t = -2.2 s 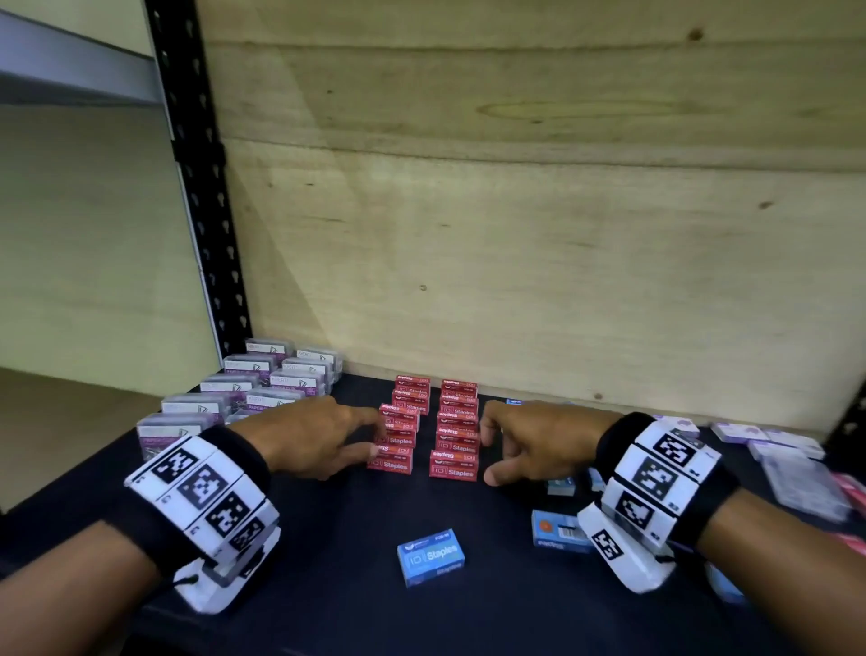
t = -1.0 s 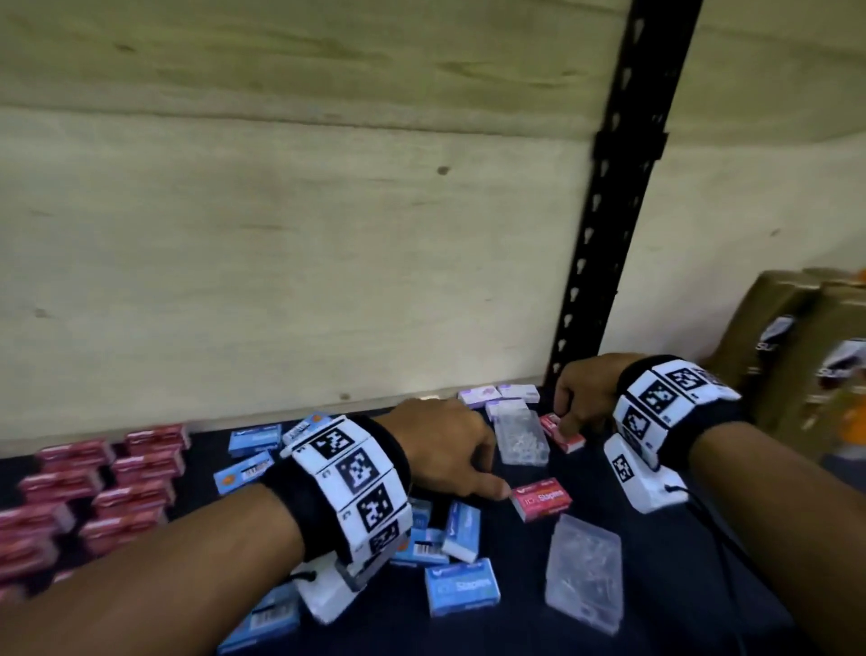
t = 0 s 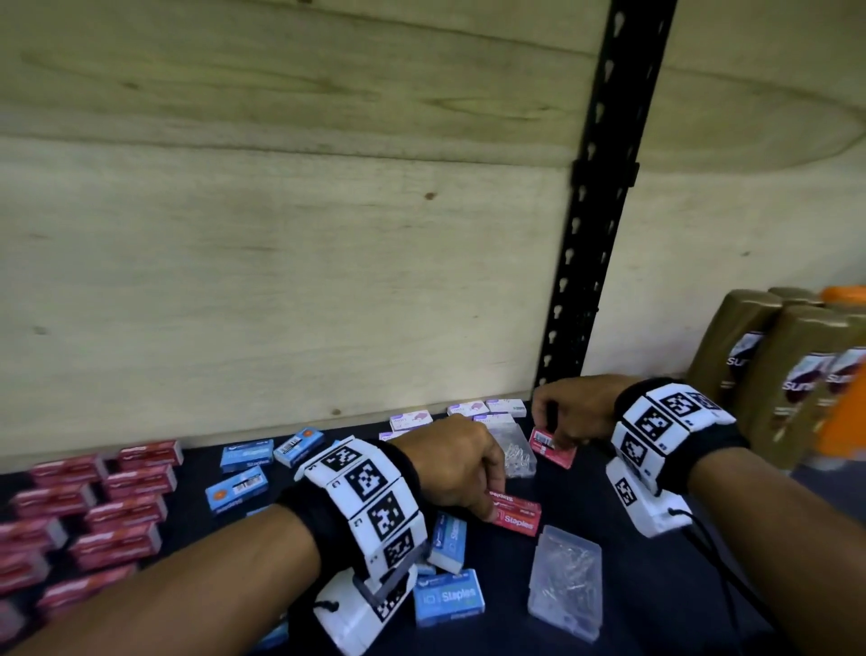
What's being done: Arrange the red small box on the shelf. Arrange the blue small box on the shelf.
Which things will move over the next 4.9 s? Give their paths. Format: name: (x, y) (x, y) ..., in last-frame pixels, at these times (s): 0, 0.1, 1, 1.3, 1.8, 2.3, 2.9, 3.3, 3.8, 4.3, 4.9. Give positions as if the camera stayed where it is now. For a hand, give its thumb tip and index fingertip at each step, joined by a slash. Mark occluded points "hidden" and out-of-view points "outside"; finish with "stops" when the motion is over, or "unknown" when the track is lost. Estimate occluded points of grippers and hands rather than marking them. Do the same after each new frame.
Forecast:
red staples box: (513, 513) (508, 504) (311, 463) (126, 507) outside outside outside stops
red staples box: (552, 448) (549, 452) (475, 418) (310, 452) (50, 632) outside (73, 648) stops
white and purple small box: (386, 488) (386, 488) (386, 488) (386, 488) (386, 488) (386, 488) (386, 488) (386, 488) (388, 488) (435, 463) (422, 467)
left hand: (496, 515)/(498, 492) (489, 506)/(490, 483) (293, 473)/(298, 450) (103, 515)/(115, 485) outside outside (31, 589)/(20, 560) (259, 534)/(246, 515) (345, 525)/(333, 508) (275, 505)/(268, 487) (217, 465)/(217, 450)
right hand: (563, 438)/(545, 431) (572, 424)/(545, 440) (482, 415)/(478, 412) (323, 447)/(321, 443) (62, 624)/(67, 599) outside/(54, 635) (257, 491)/(261, 475) (405, 464)/(388, 447) (406, 488)/(379, 470) (442, 465)/(438, 443) (329, 430)/(325, 416)

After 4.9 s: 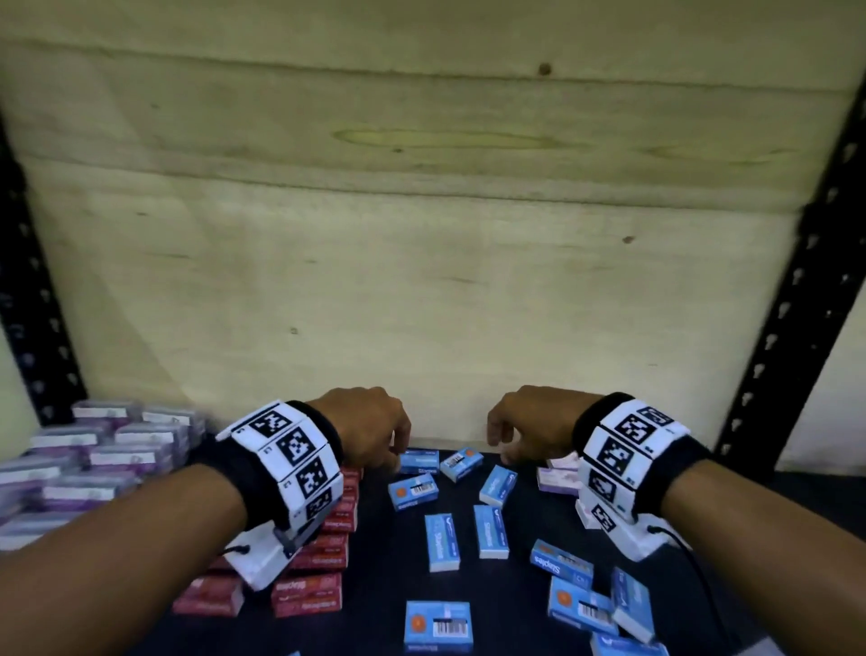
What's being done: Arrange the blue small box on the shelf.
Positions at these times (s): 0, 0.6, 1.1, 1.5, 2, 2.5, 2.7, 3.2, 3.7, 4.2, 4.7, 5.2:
blue staples box: (418, 460) (420, 461) (447, 457) (452, 451) (441, 453) (430, 453) (432, 453) (438, 452) (446, 451) stops
blue staples box: (460, 464) (461, 469) (496, 456) (495, 454) (506, 452) (485, 449) stops
blue staples box: (413, 491) (413, 491) (413, 491) (413, 491) (413, 491) (413, 491) (413, 491) (413, 491) (421, 491) (434, 478) (436, 476) (442, 471)
blue staples box: (498, 486) (498, 486) (498, 486) (498, 486) (498, 486) (498, 486) (498, 486) (498, 486) (500, 491) (522, 469) (492, 480) (492, 472)
left hand: (405, 465)/(403, 452) (409, 463)/(406, 448) (436, 457)/(433, 440) (441, 455)/(436, 438) (431, 453)/(428, 437) (421, 452)/(418, 441) (424, 452)/(421, 439) (425, 455)/(416, 435) (411, 510)/(411, 473) (430, 464)/(441, 464) (433, 475)/(441, 457) (446, 472)/(438, 452)
right hand: (499, 454)/(491, 439) (480, 476)/(467, 451) (502, 446)/(509, 455) (503, 443)/(507, 450) (515, 439)/(509, 444) (485, 461)/(479, 449) (495, 466)/(483, 454) (501, 452)/(493, 443) (512, 496)/(478, 476) (532, 485)/(512, 455) (501, 480)/(498, 467) (491, 472)/(494, 455)

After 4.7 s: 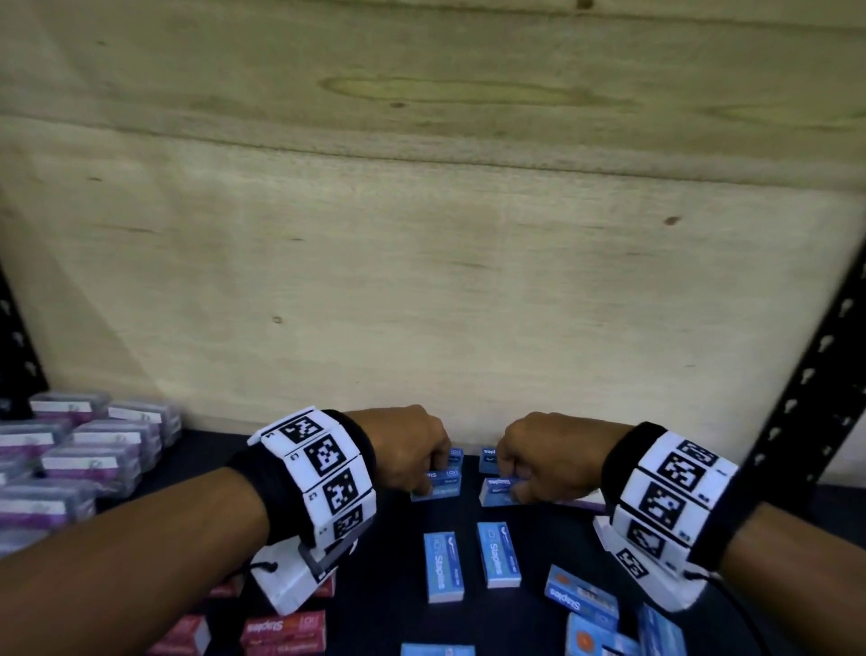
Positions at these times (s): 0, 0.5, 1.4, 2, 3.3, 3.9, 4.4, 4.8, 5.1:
blue staples box: (442, 565) (442, 565) (441, 568) (451, 517) stops
blue staples box: (498, 553) (498, 553) (521, 532) (515, 510) stops
blue staples box: (437, 649) (437, 649) (437, 649) (437, 649) (437, 649) (437, 649) (446, 648) (441, 587) (434, 574)
blue staples box: (582, 597) (582, 597) (582, 597) (582, 597) (582, 597) (582, 597) (592, 597) (571, 568) (571, 563)
left hand: (433, 486)/(443, 464) (448, 485)/(439, 461) (447, 599)/(455, 549) (442, 523)/(437, 497) (441, 519)/(417, 501) (440, 524)/(425, 472) outside/(430, 648) (445, 605)/(435, 591) (435, 579)/(424, 572)
right hand: (510, 493)/(507, 477) (500, 484)/(503, 464) (540, 575)/(513, 499) (523, 510)/(484, 485) (530, 526)/(533, 503) (548, 558)/(565, 524) (573, 606)/(590, 575) (566, 556)/(582, 574) (556, 528)/(570, 554)

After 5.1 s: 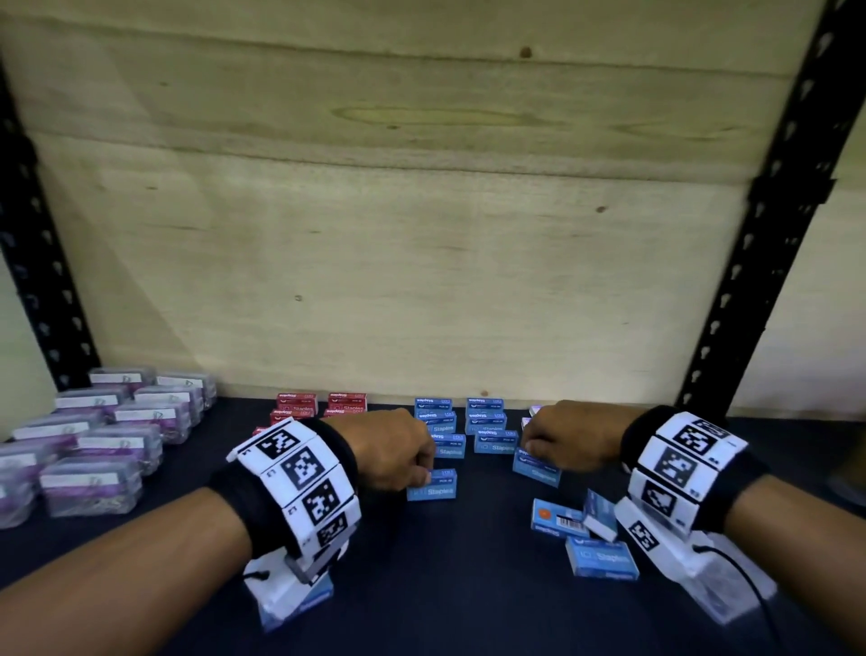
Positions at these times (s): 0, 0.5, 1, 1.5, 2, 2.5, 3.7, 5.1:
blue staples box: (536, 468) (517, 466) (506, 462) stops
clear plastic clip case: (728, 583) (728, 583) (728, 583) (728, 583) (714, 576) (704, 574) (369, 457) outside
clear plastic clip case: hidden hidden (644, 452) (644, 452) (644, 450) (699, 451) (444, 392) (112, 519)
left hand: (434, 475)/(426, 476) (427, 472)/(424, 458) (461, 450)/(449, 408) (679, 549)/(622, 508) (750, 613)/(660, 559) (718, 609)/(689, 536) (372, 435)/(365, 428) outside
right hand: (524, 442)/(535, 462) (519, 467)/(524, 456) (566, 425)/(569, 415) (711, 464)/(698, 441) (653, 483)/(645, 442) (695, 479)/(665, 444) (437, 402)/(419, 383) (115, 529)/(88, 498)

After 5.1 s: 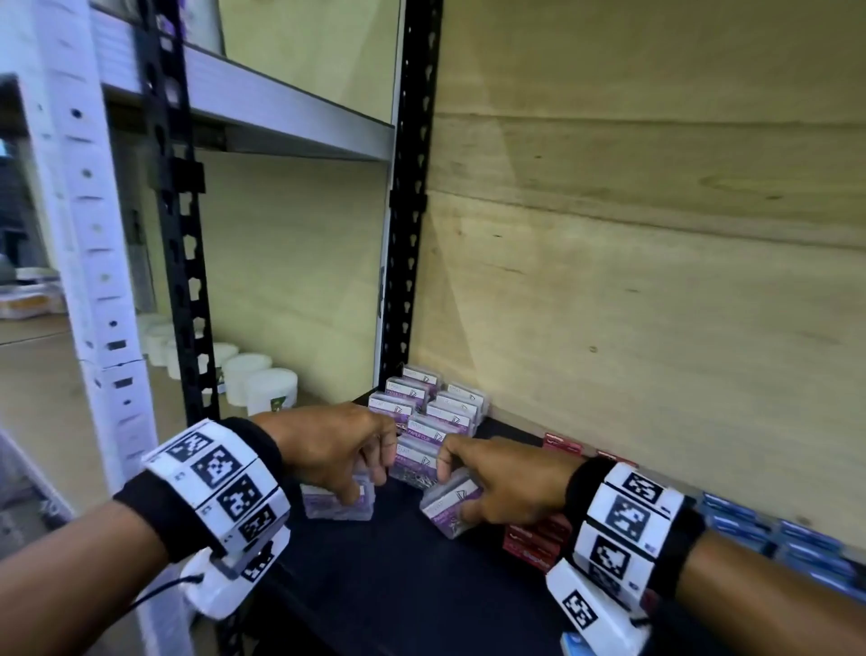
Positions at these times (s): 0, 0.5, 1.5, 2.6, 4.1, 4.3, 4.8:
blue staples box: (575, 645) (575, 645) (575, 645) outside (757, 635) stops
clear plastic clip case: (338, 498) (340, 489) (338, 473) (338, 473) (338, 473) (338, 473) hidden
clear plastic clip case: (452, 503) (456, 506) (403, 494) stops
left hand: (353, 498)/(388, 467) (338, 489)/(368, 464) (390, 461)/(402, 439) outside (778, 650)/(763, 606) (775, 644)/(765, 600) outside/(770, 609)
right hand: (455, 513)/(439, 478) (448, 518)/(447, 478) (457, 502)/(465, 471) outside outside outside outside

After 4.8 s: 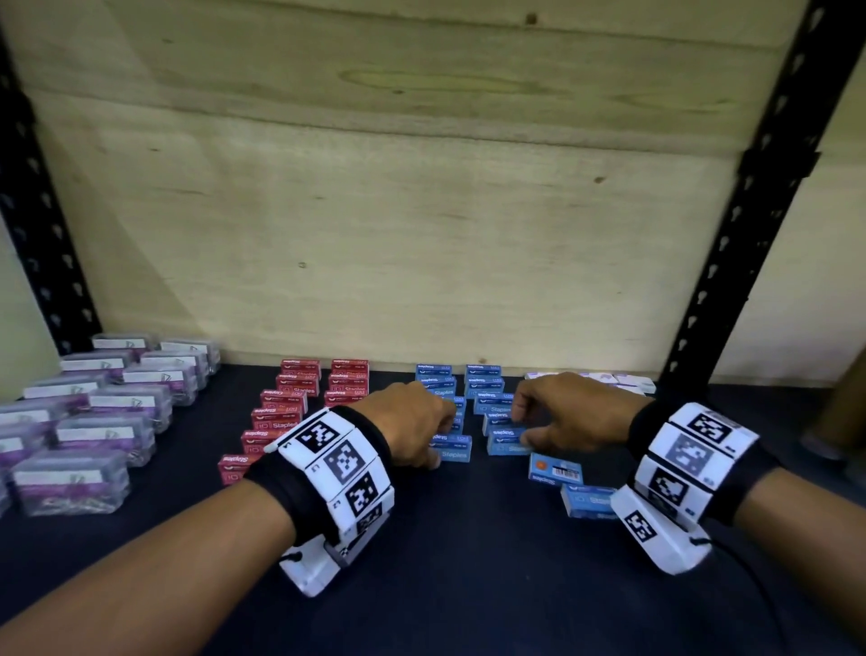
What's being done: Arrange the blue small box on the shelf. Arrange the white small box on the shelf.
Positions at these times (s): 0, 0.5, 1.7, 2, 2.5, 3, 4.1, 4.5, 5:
blue staples box: (555, 471) (555, 471) (491, 494) (454, 488) (453, 484) (445, 476) stops
blue staples box: (587, 502) (586, 501) (572, 487) (547, 485) (530, 482) (517, 476) stops
white and purple small box: hidden (578, 411) (578, 411) (578, 411) (578, 411) (578, 411) (586, 407) (593, 418) (606, 449)
white and purple small box: hidden (630, 395) (630, 395) (630, 395) (630, 395) (630, 395) (624, 390) (626, 398) (653, 420)
left hand: (443, 462)/(444, 429) (507, 480)/(507, 441) (480, 484)/(456, 498) (443, 475)/(426, 489) (447, 478)/(436, 479) (464, 454)/(454, 418) (581, 416)/(563, 400) (590, 424)/(569, 405) (605, 443)/(611, 435)
right hand: (516, 439)/(514, 421) (597, 520)/(594, 485) (583, 501)/(577, 479) (555, 495)/(553, 468) (536, 490)/(537, 473) (530, 485)/(536, 457) (637, 404)/(628, 383) (639, 414)/(631, 392) (669, 423)/(661, 425)

